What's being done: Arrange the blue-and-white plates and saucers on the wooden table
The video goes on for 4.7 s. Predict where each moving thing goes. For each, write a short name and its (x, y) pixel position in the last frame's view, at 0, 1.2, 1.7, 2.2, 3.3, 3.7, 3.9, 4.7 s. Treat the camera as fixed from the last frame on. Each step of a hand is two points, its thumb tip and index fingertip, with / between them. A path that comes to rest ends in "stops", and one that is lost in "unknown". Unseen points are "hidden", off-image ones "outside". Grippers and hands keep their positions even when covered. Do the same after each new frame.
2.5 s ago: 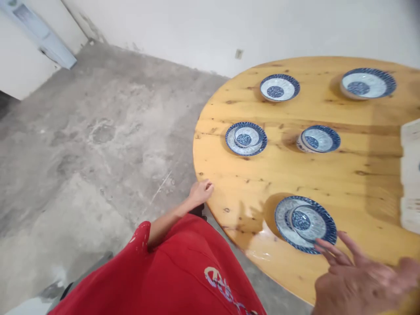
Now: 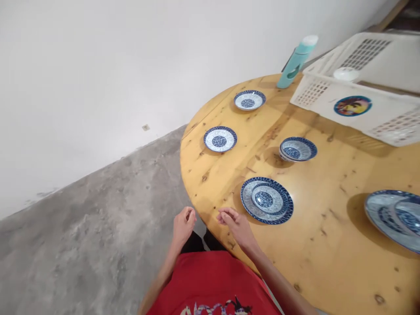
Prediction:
small blue-and-white bowl: (298, 149) (298, 149) (302, 149) (282, 136) (224, 138) (225, 138) (226, 138) (222, 141)
left hand: (193, 212)/(195, 217) (257, 140)/(256, 143) (289, 142)/(285, 146) (264, 131)/(261, 135) (213, 136)/(211, 137) (214, 137)/(216, 136) (214, 137)/(217, 135) (239, 119)/(239, 124)
right hand: (220, 211)/(219, 212) (303, 162)/(306, 163) unknown

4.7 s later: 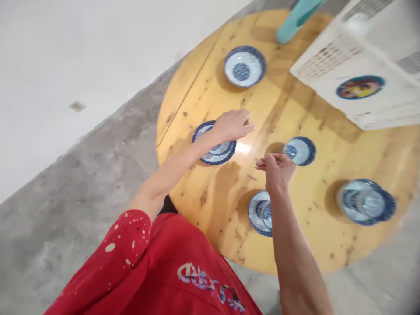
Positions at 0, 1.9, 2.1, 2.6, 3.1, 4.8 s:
small blue-and-white bowl: (299, 151) (173, 173) (157, 163) (161, 130) (200, 107) (250, 71)
left hand: (250, 125)/(246, 128) (143, 178)/(149, 167) (124, 164)/(131, 155) (140, 120)/(148, 122) (185, 89)/(187, 94) unknown
right hand: (266, 158)/(266, 158) (156, 186)/(161, 189) (135, 170)/(144, 174) (152, 128)/(154, 137) (196, 105)/(193, 112) (240, 75)/(239, 73)

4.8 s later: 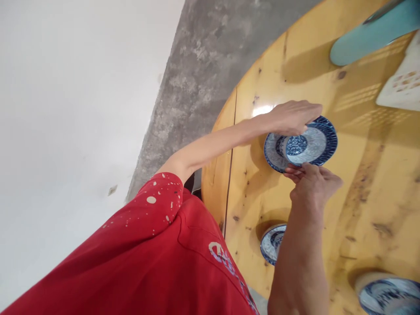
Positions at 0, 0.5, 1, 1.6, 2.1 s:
right hand: (302, 167)/(300, 168) (302, 167)/(300, 167) (304, 167)/(298, 167) (305, 167)/(299, 167) (265, 206)/(262, 201)

